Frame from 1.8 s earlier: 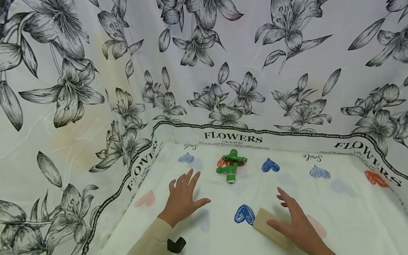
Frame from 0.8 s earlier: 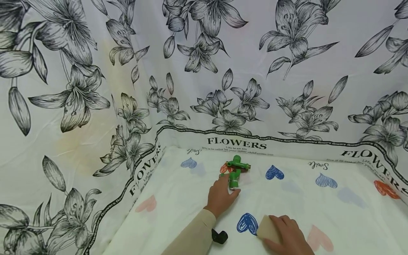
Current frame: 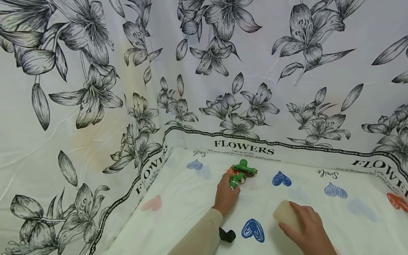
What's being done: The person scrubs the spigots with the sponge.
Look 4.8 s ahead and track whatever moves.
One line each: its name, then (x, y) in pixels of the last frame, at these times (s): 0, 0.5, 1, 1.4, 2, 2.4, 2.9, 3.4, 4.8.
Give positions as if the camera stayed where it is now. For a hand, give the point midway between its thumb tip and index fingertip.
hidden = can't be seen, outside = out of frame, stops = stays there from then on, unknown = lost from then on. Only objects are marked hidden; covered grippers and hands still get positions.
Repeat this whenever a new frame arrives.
beige sponge: (287, 217) (284, 212) (278, 204) (266, 207) (265, 204) (274, 202) (268, 206) (264, 210) (263, 215)
green spigot with silver ring: (237, 180) (234, 180) (244, 190) (250, 190) (252, 196) (257, 204) (254, 200) (250, 193) (250, 190)
left hand: (232, 182) (225, 178) (236, 180) (247, 186) (246, 188) (250, 194) (247, 189) stops
right hand: (280, 214) (277, 207) (270, 198) (257, 201) (258, 197) (267, 192) (260, 196) (254, 199) (252, 203)

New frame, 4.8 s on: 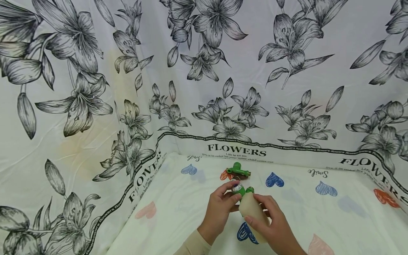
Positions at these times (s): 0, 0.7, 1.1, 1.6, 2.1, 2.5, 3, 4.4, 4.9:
beige sponge: (252, 213) (260, 206) (259, 204) (262, 204) (254, 215) (266, 208) (263, 208) (264, 210) (267, 209)
green spigot with silver ring: (242, 191) (244, 201) (244, 201) (247, 203) (242, 193) (245, 199) (245, 199) (246, 201) (248, 202)
left hand: (237, 188) (239, 192) (239, 192) (242, 194) (237, 191) (235, 190) (238, 196) (240, 198) (241, 199)
right hand: (244, 203) (250, 198) (252, 196) (256, 195) (245, 205) (259, 198) (257, 199) (258, 200) (261, 198)

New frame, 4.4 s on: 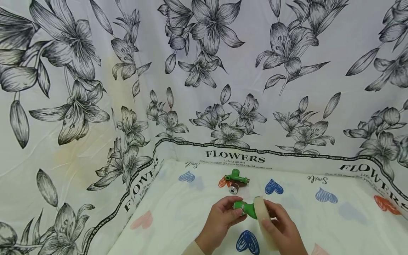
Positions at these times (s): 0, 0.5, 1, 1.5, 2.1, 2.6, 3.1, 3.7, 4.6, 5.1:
beige sponge: (264, 218) (267, 216) (274, 213) (267, 217) (268, 217) (270, 217) (265, 223) (264, 219) (263, 221) (259, 222)
green spigot with silver ring: (245, 208) (248, 210) (252, 212) (249, 211) (249, 212) (250, 212) (249, 210) (251, 215) (251, 214) (247, 210)
left hand: (239, 205) (241, 207) (242, 209) (240, 208) (241, 208) (241, 209) (242, 208) (253, 225) (251, 223) (248, 222)
right hand: (257, 207) (261, 206) (267, 203) (259, 207) (261, 208) (262, 208) (260, 211) (257, 211) (256, 211) (252, 213)

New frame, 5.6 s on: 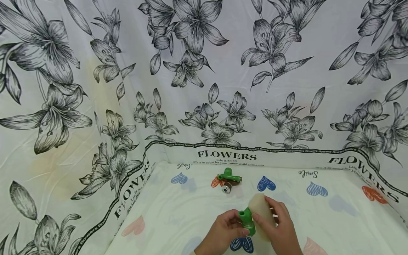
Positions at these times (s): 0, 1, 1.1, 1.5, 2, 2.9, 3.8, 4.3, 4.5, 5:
beige sponge: (261, 213) (251, 222) (252, 221) (259, 216) (258, 221) (256, 224) (249, 228) (257, 227) (259, 229) (252, 230)
green spigot with silver ring: (247, 220) (239, 210) (239, 210) (246, 219) (244, 210) (243, 207) (239, 203) (244, 209) (247, 211) (242, 204)
left hand: (245, 227) (240, 222) (241, 222) (244, 225) (244, 221) (239, 213) (237, 211) (241, 217) (242, 217) (237, 211)
right hand: (255, 204) (243, 214) (243, 214) (252, 207) (250, 210) (250, 209) (241, 217) (251, 212) (252, 212) (246, 217)

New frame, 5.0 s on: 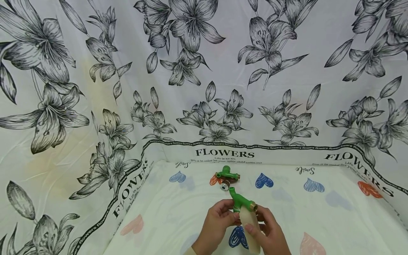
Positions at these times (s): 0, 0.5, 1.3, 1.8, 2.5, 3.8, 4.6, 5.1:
green spigot with silver ring: (240, 201) (241, 203) (236, 201) (236, 205) (232, 198) (230, 202) (231, 205) (229, 205)
left hand: (235, 208) (238, 211) (235, 209) (235, 212) (231, 207) (229, 203) stops

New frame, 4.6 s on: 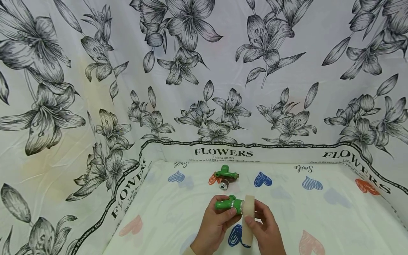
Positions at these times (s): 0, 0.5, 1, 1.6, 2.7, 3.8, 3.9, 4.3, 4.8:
beige sponge: (248, 219) (246, 220) (253, 216) (247, 220) (248, 222) (265, 221) (265, 221) (265, 222) (266, 225)
green spigot with silver ring: (229, 205) (227, 205) (231, 208) (227, 206) (210, 194) (160, 206) (160, 206) (163, 204) (163, 204)
left hand: (228, 204) (227, 204) (231, 209) (228, 207) (205, 189) (150, 212) (151, 212) (160, 193) (195, 167)
right hand: (245, 207) (241, 209) (250, 203) (242, 208) (242, 212) (258, 211) (258, 211) (259, 212) (259, 215)

